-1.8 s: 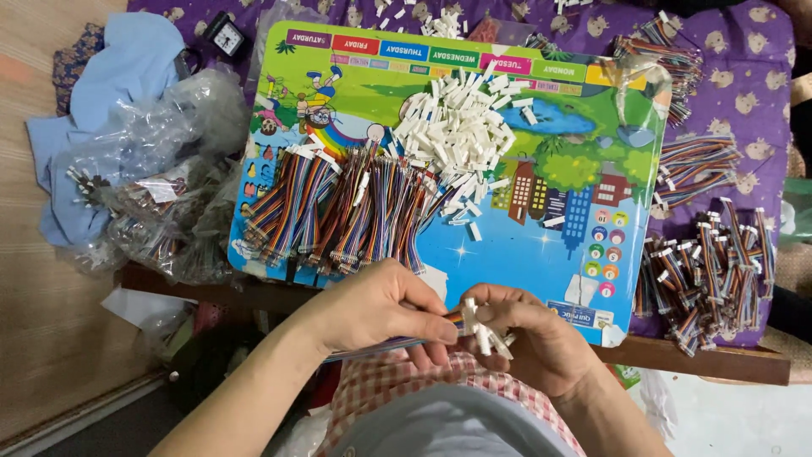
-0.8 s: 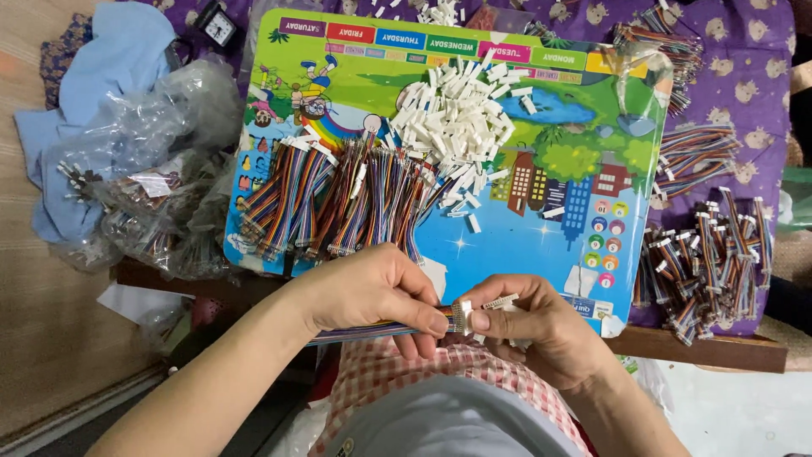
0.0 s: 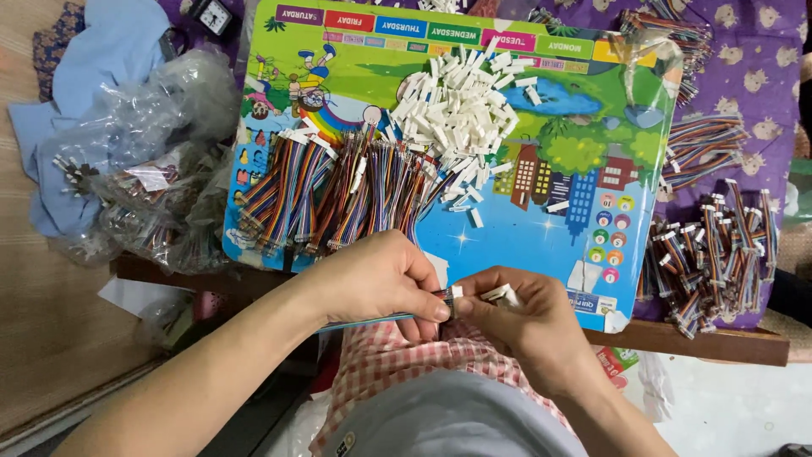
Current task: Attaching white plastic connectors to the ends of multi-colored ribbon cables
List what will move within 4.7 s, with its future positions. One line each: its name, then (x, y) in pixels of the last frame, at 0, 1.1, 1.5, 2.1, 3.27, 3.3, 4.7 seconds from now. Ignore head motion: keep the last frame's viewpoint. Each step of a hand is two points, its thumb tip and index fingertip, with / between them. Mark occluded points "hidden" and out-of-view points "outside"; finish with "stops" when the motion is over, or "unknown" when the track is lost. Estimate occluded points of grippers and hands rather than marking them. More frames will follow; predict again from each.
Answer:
multi-colored ribbon cable: (381, 319) (415, 321) (416, 300) (297, 199) (280, 176) stops
multi-colored ribbon cable: hidden hidden hidden hidden (421, 210) (427, 210) (421, 359)
white plastic connector: (455, 300) (459, 304) (458, 295) (349, 174) (326, 140) stops
handful of white plastic connectors: (502, 296) (504, 304) (503, 299) (492, 276) (475, 293) (475, 293) hidden
left hand: (440, 320)/(435, 325) (433, 316)/(422, 340) (437, 307)/(435, 323) (343, 198)/(342, 189) (430, 285)/(441, 279) (432, 290)/(443, 280) (464, 324)/(457, 340)
right hand: (463, 308)/(459, 302) (466, 313)/(462, 303) (470, 307)/(464, 298) (460, 273)/(454, 277) (442, 292)/(447, 308) (447, 295)/(450, 310) (491, 281)/(498, 329)

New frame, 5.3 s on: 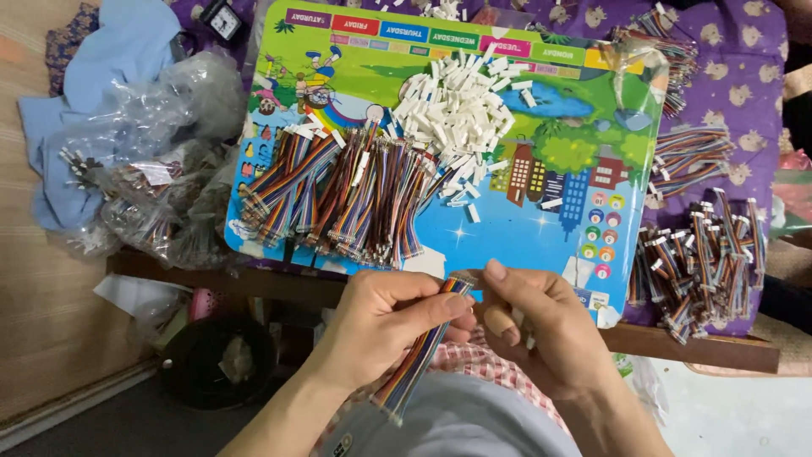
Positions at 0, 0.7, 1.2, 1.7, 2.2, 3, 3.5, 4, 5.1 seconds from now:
multi-colored ribbon cable: (424, 349) (417, 356) (419, 348) (423, 359) (414, 348) (394, 348) (391, 345) (388, 344) (383, 345)
white plastic connector: hidden hidden hidden (471, 288) (490, 304) (484, 326) (480, 326) (483, 337) (476, 324)
handful of white plastic connectors: (525, 338) (518, 343) (512, 338) (514, 333) (532, 341) (538, 323) stops
left hand: (460, 304)/(467, 314) (462, 314)/(467, 325) (461, 307)/(468, 311) (466, 335)/(472, 342) (461, 330)/(465, 340) (458, 342)/(453, 354) stops
right hand: (500, 266)/(510, 317) (484, 280)/(488, 318) (500, 267)/(467, 296) (492, 288)/(472, 278) (496, 304)/(473, 310) (500, 333)/(488, 317) (495, 334)/(485, 322) (497, 342)/(491, 328) (494, 332)/(484, 321)

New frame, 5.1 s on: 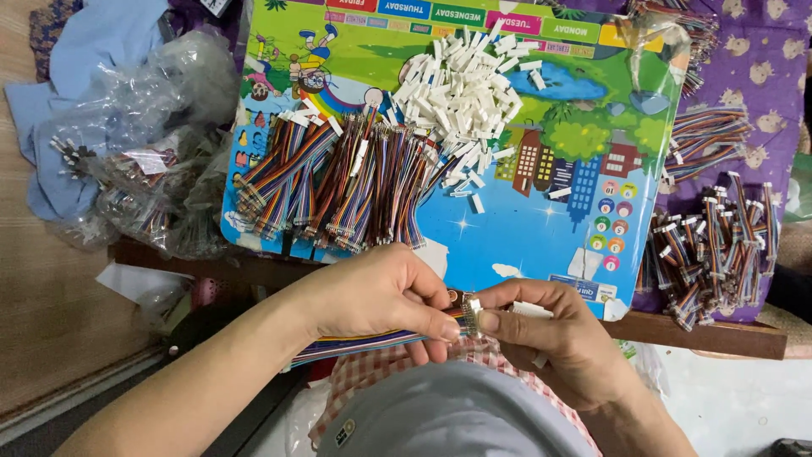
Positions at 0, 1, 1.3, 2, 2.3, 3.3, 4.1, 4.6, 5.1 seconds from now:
multi-colored ribbon cable: (378, 339) (377, 342) (380, 340) (413, 370) (421, 349) (432, 289) (433, 338) (413, 305) (413, 337)
white plastic connector: (473, 315) (472, 312) (473, 307) hidden hidden hidden hidden hidden (469, 289)
handful of white plastic connectors: (530, 312) (529, 311) (531, 306) (515, 318) (505, 310) hidden hidden (515, 293) (508, 296)
left hand: (450, 338)/(446, 347) (450, 337)/(446, 345) (451, 334)/(450, 340) (456, 328)/(461, 342) (458, 301)/(471, 305) (422, 225)/(444, 223) (472, 298)/(480, 302) (446, 269)/(458, 272) (466, 314)/(469, 328)
right hand: (491, 324)/(481, 312) (485, 323)/(478, 318) (492, 319)/(484, 306) (481, 309)/(464, 306) (487, 305)/(489, 294) (445, 360)/(445, 378) (507, 258)/(507, 303) (523, 268)/(474, 237) (483, 301)/(470, 287)

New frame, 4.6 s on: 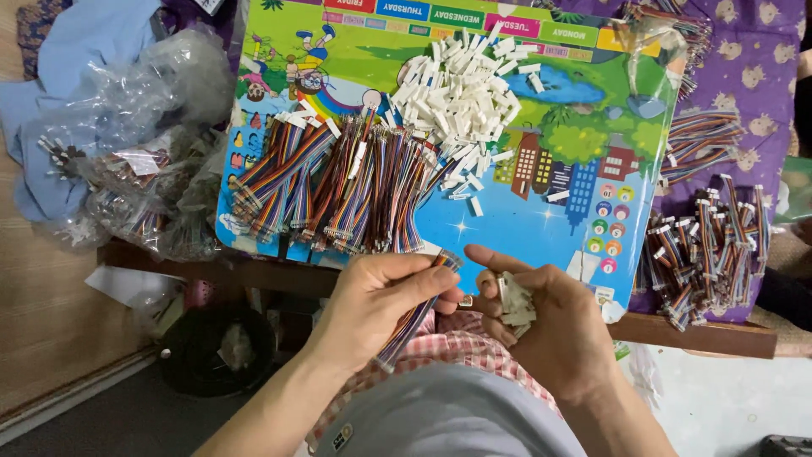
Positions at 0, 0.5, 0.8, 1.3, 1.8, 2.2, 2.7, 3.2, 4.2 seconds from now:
multi-colored ribbon cable: (414, 317) (413, 348) (391, 352) (387, 348) (388, 344) (387, 344) (387, 345) (385, 349) (383, 353)
white plastic connector: hidden (469, 299) (484, 321) (480, 325) (483, 326) (479, 324) (478, 325) (477, 317) (478, 331)
handful of white plastic connectors: (515, 303) (508, 306) (527, 314) stops
left hand: (447, 281)/(459, 283) (467, 326)/(470, 340) (457, 341)/(454, 353) (458, 341)/(456, 352) (457, 346)/(454, 357) (457, 342)/(458, 348) (455, 344)/(451, 349) (456, 344)/(448, 354) (459, 349)/(447, 358)
right hand: (524, 280)/(474, 247) (483, 311)/(470, 296) (501, 325)/(484, 308) (496, 327)/(482, 311) (496, 334)/(484, 317) (495, 328)/(481, 313) (496, 333)/(483, 317) (493, 326)/(480, 312) (493, 333)/(486, 329)

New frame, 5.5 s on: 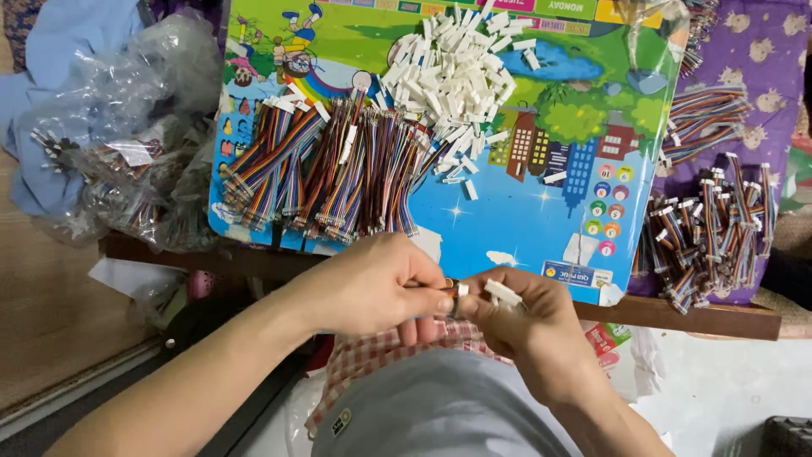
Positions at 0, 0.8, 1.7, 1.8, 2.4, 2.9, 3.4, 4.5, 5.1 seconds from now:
multi-colored ribbon cable: (400, 308) (414, 306) (430, 295) (433, 294) (437, 287) (430, 283) (415, 283) (450, 283) (450, 283)
white plastic connector: (459, 296) (448, 291) (454, 280) (455, 278) (455, 275) (461, 274) stops
handful of white plastic connectors: (504, 296) (487, 289) (493, 280) (494, 280) (495, 280) (500, 278) (503, 277) stops
left hand: (442, 310)/(435, 331) (420, 303)/(410, 312) (424, 297)/(419, 301) (430, 298)/(421, 303) (431, 295)/(423, 300) (417, 291)/(425, 288) (432, 292)/(428, 297) (436, 296)/(435, 297) (440, 291)/(437, 293)
right hand: (467, 307)/(465, 303) (457, 300)/(455, 293) (463, 285)/(463, 291) (464, 283)/(462, 286) (463, 280)/(458, 280) (473, 275)/(468, 276) stops

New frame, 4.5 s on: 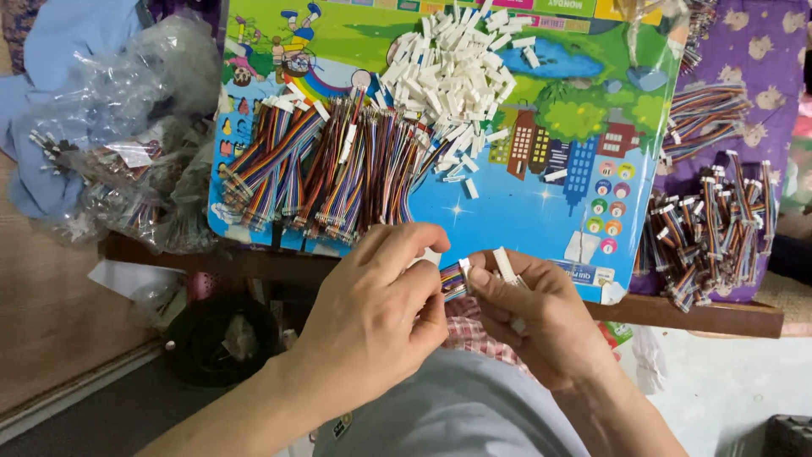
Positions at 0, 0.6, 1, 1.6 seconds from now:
multi-colored ribbon cable: (447, 282) (447, 282) (421, 287) (442, 287)
left hand: (433, 296)/(431, 297) (437, 290)/(433, 293) (441, 286)/(440, 259) (437, 289)/(425, 290)

